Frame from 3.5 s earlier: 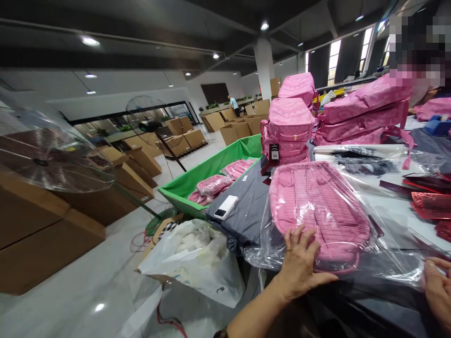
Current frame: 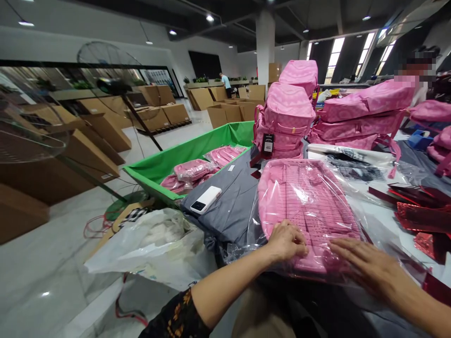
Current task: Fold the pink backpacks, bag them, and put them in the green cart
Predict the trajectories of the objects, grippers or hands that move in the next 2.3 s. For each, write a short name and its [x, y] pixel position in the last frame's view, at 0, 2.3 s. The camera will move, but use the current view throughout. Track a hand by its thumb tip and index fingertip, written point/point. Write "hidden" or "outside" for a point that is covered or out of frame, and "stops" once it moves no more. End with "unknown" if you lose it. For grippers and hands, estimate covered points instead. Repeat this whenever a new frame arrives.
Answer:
left hand: [308, 254]/[305, 252] [278, 245]/[275, 244]
right hand: [342, 261]/[330, 244] [315, 266]/[316, 272]

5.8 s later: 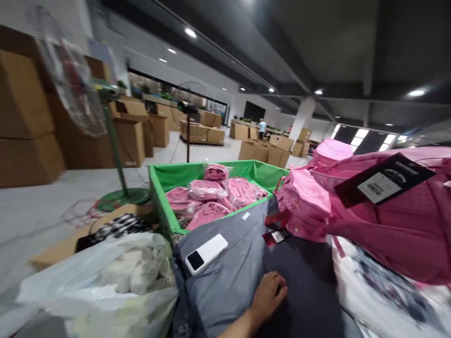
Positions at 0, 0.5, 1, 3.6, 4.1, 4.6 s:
left hand: [293, 297]/[295, 296] [287, 329]/[289, 312] outside/[262, 329] unknown

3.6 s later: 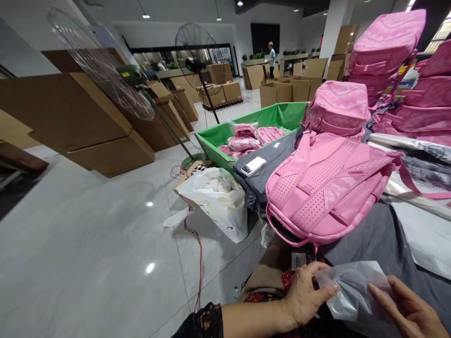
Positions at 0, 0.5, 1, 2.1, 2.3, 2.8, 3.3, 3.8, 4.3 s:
translucent white wrapping sheet: [356, 293] [356, 304] [376, 297] [330, 268] [323, 264] [358, 278] [321, 265] [323, 264] [319, 270]
red and black hang tags: [299, 262] [301, 264] [323, 294] [301, 287] [337, 294] [327, 294] [339, 299] [332, 294] [318, 283]
left hand: [341, 285]/[335, 277] [311, 261]/[310, 253] [316, 253]/[331, 265] [310, 272]/[321, 274] [341, 299]/[339, 295] [331, 298]/[334, 287] [342, 306]/[347, 303] [332, 295]/[324, 297] unknown
right hand: [371, 294]/[364, 280] [369, 300]/[360, 284] [387, 292]/[371, 279] unknown

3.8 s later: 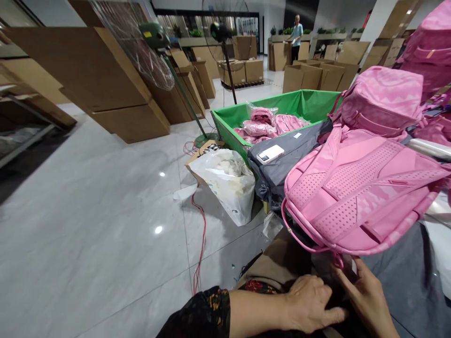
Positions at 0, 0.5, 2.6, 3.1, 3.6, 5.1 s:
translucent white wrapping sheet: [335, 272] [331, 279] hidden hidden [330, 256] [341, 283]
red and black hang tags: [340, 305] [328, 292] hidden hidden hidden hidden

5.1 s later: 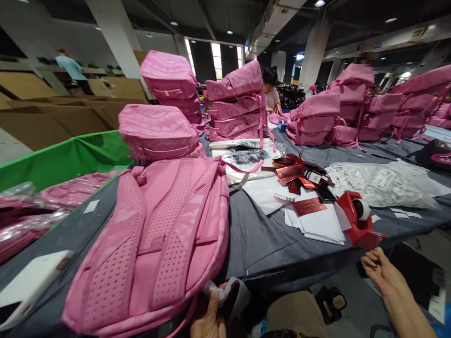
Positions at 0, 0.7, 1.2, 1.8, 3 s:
translucent white wrapping sheet: [227, 295] [206, 300] [204, 302] [216, 296] [218, 297]
left hand: [219, 285]/[223, 284] [207, 298]/[212, 273] [210, 296]/[217, 274] [210, 296]/[219, 278] [204, 293]/[208, 276]
right hand: [363, 237]/[371, 257] [206, 294]/[223, 290] [204, 295]/[221, 292] [208, 300]/[231, 299] [219, 281]/[218, 275]

